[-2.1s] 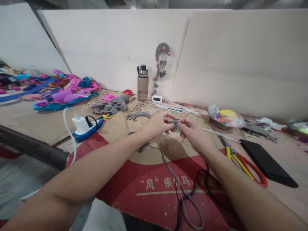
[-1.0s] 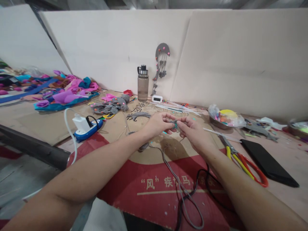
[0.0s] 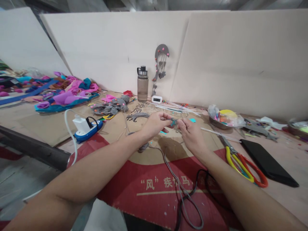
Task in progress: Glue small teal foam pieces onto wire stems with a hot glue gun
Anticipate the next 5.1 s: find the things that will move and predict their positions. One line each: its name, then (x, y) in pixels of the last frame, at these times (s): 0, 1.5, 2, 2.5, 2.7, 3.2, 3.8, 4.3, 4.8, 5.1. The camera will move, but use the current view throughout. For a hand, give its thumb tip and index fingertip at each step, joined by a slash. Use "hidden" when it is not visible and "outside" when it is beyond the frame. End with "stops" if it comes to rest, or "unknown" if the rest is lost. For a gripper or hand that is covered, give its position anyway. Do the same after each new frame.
left hand: (172, 122)/(171, 120) (178, 123)/(175, 121) (181, 125)/(176, 121) (179, 125)/(174, 122) (179, 125)/(176, 123) (177, 124)/(173, 122) (180, 121)/(175, 120) (177, 122)/(175, 121) (176, 121)/(174, 122) (172, 119)/(171, 122)
right hand: (178, 120)/(179, 129) (179, 121)/(179, 127) (180, 121)/(181, 120) (180, 121)/(179, 124) (179, 122)/(179, 125) (180, 122)/(179, 123) (178, 121)/(176, 125) (178, 123)/(176, 127) (176, 124)/(176, 129) (174, 125)/(173, 128)

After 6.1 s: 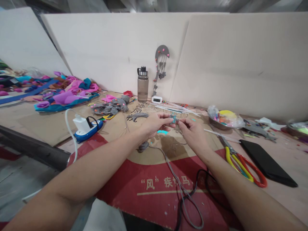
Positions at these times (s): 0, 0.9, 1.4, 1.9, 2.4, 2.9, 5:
small teal foam piece on gray cord: (174, 119) (165, 112) (163, 108) stops
blue hot glue gun: hidden (189, 127) (188, 124) (186, 118) (183, 111) (183, 112) (189, 123)
left hand: (175, 120)/(172, 119) (166, 113)/(164, 112) (165, 109)/(161, 110) (164, 108)/(159, 110) (164, 110)/(160, 111) stops
right hand: (179, 122)/(176, 125) (192, 125)/(197, 131) unknown

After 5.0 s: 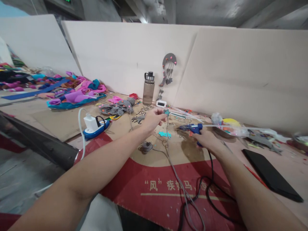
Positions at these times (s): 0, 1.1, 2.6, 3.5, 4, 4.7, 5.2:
small teal foam piece on gray cord: (167, 112) (179, 122) (177, 125) (180, 128) (185, 128) stops
blue hot glue gun: (193, 129) hidden hidden hidden hidden (183, 124) (183, 124)
left hand: (168, 116)/(165, 115) (182, 124)/(175, 123) (178, 123)/(176, 124) (179, 126)/(179, 129) (176, 122)/(175, 122) (167, 119)/(163, 122) (179, 125)/(178, 125)
right hand: (191, 133)/(197, 136) (181, 125)/(180, 126) (181, 127)/(181, 128) (182, 127)/(183, 130) (186, 127)/(189, 130) (188, 125)/(189, 130) (189, 125)/(190, 130)

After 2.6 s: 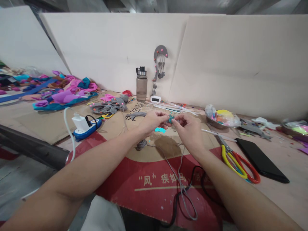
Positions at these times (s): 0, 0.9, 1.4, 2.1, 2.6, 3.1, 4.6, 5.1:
small teal foam piece on gray cord: (170, 119) (173, 122) (177, 122) (179, 121) (180, 121) (175, 124) (172, 126) (170, 125)
left hand: (171, 117)/(169, 119) (172, 120)/(172, 123) (168, 116)/(167, 116) (160, 114)/(156, 117) (171, 119)/(171, 119) (173, 122)/(174, 123) (172, 124)/(171, 126) (170, 122)/(170, 125)
right hand: (173, 121)/(174, 122) (175, 121)/(176, 124) (179, 120)/(182, 123) (180, 119)/(183, 124) (182, 119)/(183, 123) (177, 122)/(178, 126) (174, 124)/(175, 128) (172, 124)/(173, 121)

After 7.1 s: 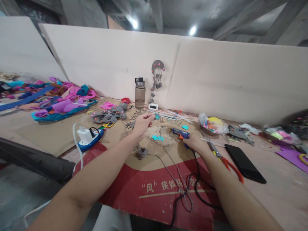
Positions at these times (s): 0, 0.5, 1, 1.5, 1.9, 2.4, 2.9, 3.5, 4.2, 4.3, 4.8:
small teal foam piece on gray cord: (157, 117) (157, 120) (158, 121) (159, 122) (159, 122) (159, 122) (159, 121) (164, 124) (168, 135) stops
blue hot glue gun: (182, 134) (187, 119) (178, 123) (176, 125) (176, 125) (176, 125) (179, 123) (179, 133) (179, 135) stops
left hand: (156, 116)/(155, 118) (157, 118)/(155, 120) (157, 120)/(156, 121) (158, 120)/(157, 122) (158, 121)/(157, 122) (158, 120)/(157, 122) (158, 120)/(156, 122) (162, 123)/(161, 123) (169, 129)/(167, 135) (170, 132)/(167, 136) (170, 133)/(167, 135)
right hand: (182, 140)/(187, 142) (182, 127)/(185, 122) (174, 131)/(175, 124) (174, 131)/(174, 126) (174, 131)/(174, 126) (174, 131)/(174, 126) (175, 131)/(176, 125) (178, 130)/(180, 129) (172, 134)/(168, 134) stops

